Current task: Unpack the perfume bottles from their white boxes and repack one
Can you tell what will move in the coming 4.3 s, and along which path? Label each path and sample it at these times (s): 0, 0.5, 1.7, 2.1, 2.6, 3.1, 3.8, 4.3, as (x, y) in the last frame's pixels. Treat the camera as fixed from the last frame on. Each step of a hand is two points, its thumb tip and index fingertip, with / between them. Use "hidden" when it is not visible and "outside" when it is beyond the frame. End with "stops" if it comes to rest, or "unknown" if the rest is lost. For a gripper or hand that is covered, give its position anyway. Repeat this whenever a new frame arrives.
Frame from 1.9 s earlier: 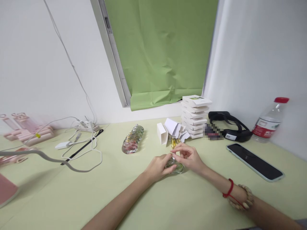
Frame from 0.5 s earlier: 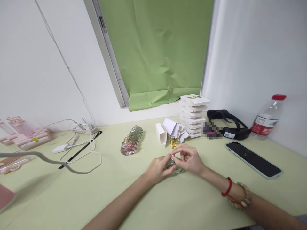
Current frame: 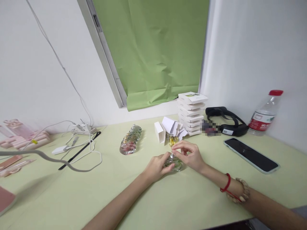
silver perfume cap: hidden hidden hidden hidden (180, 143) (175, 140) (177, 139) (174, 146)
left hand: (173, 164)/(172, 160) (174, 165)/(173, 158) (173, 164)/(173, 159) (173, 164)/(170, 158) (174, 162)/(169, 153) (171, 159)/(169, 145) (171, 163)/(176, 153) (173, 166)/(178, 154)
right hand: (173, 153)/(172, 152) (177, 151)/(172, 156) (172, 161)/(169, 150) (181, 143)/(179, 139) (181, 145)/(178, 143) (179, 140)/(176, 135) (180, 140)/(178, 134) (177, 146)/(175, 141)

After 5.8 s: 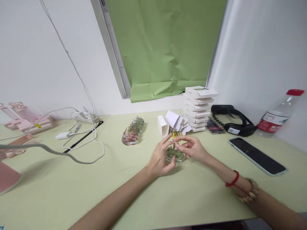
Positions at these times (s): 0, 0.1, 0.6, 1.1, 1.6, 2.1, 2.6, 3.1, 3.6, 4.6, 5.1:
green glass perfume bottle: (175, 155) (175, 155) (175, 156) (173, 150) (150, 134) (151, 129) (153, 124) (152, 122) stops
pink glass perfume bottle: (130, 139) (130, 139) (130, 139) (130, 139) (130, 139) (130, 139) (130, 139) (130, 139) (130, 139) (131, 134) (143, 139)
silver perfume cap: (175, 145) (174, 145) (175, 147) (174, 143) (149, 126) (150, 120) (152, 116) (152, 114) stops
left hand: (173, 158)/(174, 143) (173, 157)/(173, 140) (176, 157)/(176, 142) (173, 151)/(168, 148) (150, 136)/(144, 130) (150, 135)/(150, 132) (156, 129)/(157, 130) (155, 128)/(155, 125) (152, 128)/(150, 124) (139, 134)/(126, 125) (151, 138)/(140, 130)
right hand: (177, 147)/(173, 143) (177, 147)/(173, 143) (177, 151)/(173, 144) (175, 149)/(173, 136) (180, 140)/(180, 137) (180, 141)/(179, 140) (177, 144)/(177, 144) (177, 145)/(176, 144) (178, 145)/(176, 144) (181, 148)/(176, 145) (181, 149)/(175, 144)

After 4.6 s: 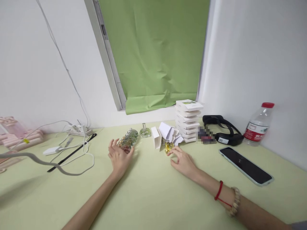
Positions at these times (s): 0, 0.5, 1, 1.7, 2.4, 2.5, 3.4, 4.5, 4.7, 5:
pink glass perfume bottle: (124, 148) (137, 152) (146, 156) (161, 162) (169, 168) stops
left hand: (133, 147)/(120, 138) (144, 151)/(134, 143) unknown
right hand: (174, 161)/(170, 157) (174, 161)/(169, 157) (174, 162)/(166, 154) (171, 158)/(171, 158) (168, 158)/(165, 156) (168, 159)/(166, 156) (168, 162)/(167, 160) (168, 157)/(163, 157) (168, 158)/(163, 157) (169, 155)/(164, 155)

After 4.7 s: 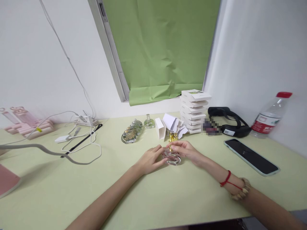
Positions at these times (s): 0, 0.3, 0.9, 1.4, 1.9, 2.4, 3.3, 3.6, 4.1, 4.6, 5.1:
pink glass perfume bottle: (172, 158) (172, 158) (172, 157) (172, 157) (172, 158) (172, 158) (173, 157) (162, 153) (142, 133) (147, 128) (148, 127)
gold perfume cap: hidden hidden (175, 140) (174, 137) (171, 144) (170, 146) (172, 149) (161, 144) (143, 125) (146, 121) (148, 119)
left hand: (167, 159)/(168, 153) (167, 159)/(168, 153) (167, 159)/(166, 158) (167, 159)/(166, 157) (167, 159)/(166, 157) (168, 159)/(167, 157) (168, 160)/(168, 154) (158, 154)/(157, 150) (142, 138)/(142, 133) (147, 134)/(148, 130) (148, 132)/(148, 127)
right hand: (172, 147)/(167, 146) (173, 144)/(168, 144) (179, 148)/(173, 137) (178, 138)/(176, 134) (176, 143)/(172, 140) (174, 144)/(170, 141) (176, 144)/(171, 149) (172, 150)/(166, 143) (171, 153)/(168, 149) (171, 154)/(168, 154) (171, 155)/(168, 155)

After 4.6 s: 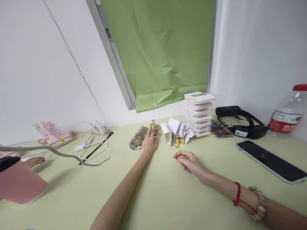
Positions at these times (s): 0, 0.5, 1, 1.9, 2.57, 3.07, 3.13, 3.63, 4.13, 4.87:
amber glass perfume bottle: (137, 144) (137, 144) (135, 145) (151, 148) (166, 154) (174, 161) (173, 163) (168, 160) (179, 165) (179, 165)
gold spray nozzle: hidden hidden hidden hidden hidden hidden hidden (179, 157) (178, 151) (177, 153)
left hand: (154, 139)/(155, 135) (155, 137)/(154, 132) (147, 136)/(143, 129) (144, 138)/(151, 143) (159, 142)/(165, 148) (164, 145)/(170, 154) (161, 145)/(168, 154) (153, 145)/(161, 150) (173, 147)/(177, 154) (173, 146)/(176, 153)
right hand: (178, 159)/(175, 159) (179, 160)/(176, 160) (185, 153)/(180, 153) (184, 157)/(175, 148) (183, 153)/(178, 151) (181, 155)/(176, 151) (180, 157)/(175, 153) (179, 160)/(177, 159) (179, 148)/(177, 148) (179, 155)/(175, 150)

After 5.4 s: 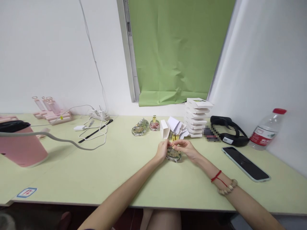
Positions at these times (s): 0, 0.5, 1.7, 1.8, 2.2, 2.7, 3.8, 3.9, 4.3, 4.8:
amber glass perfume bottle: (174, 155) (173, 154) (172, 153) (173, 153) (173, 153) (173, 154) (173, 154) (173, 154) (173, 152) (152, 136)
gold perfume cap: hidden hidden hidden hidden (179, 141) (178, 139) (174, 146) (174, 146) (174, 144) (152, 130)
left hand: (170, 141)/(172, 147) (169, 140)/(172, 147) (162, 139)/(167, 145) (161, 139)/(167, 145) (162, 137)/(167, 145) (162, 138)/(168, 145) (167, 140)/(170, 147) (167, 139)/(170, 147) (177, 152)/(172, 151) (154, 133)/(152, 133)
right hand: (174, 148)/(174, 145) (176, 142)/(171, 139) (181, 146)/(175, 138) (180, 146)/(175, 138) (180, 145)/(176, 138) (179, 139)/(178, 136) (177, 142)/(174, 145) (177, 143)/(174, 145) (177, 144)/(173, 140) (180, 142)/(176, 139)

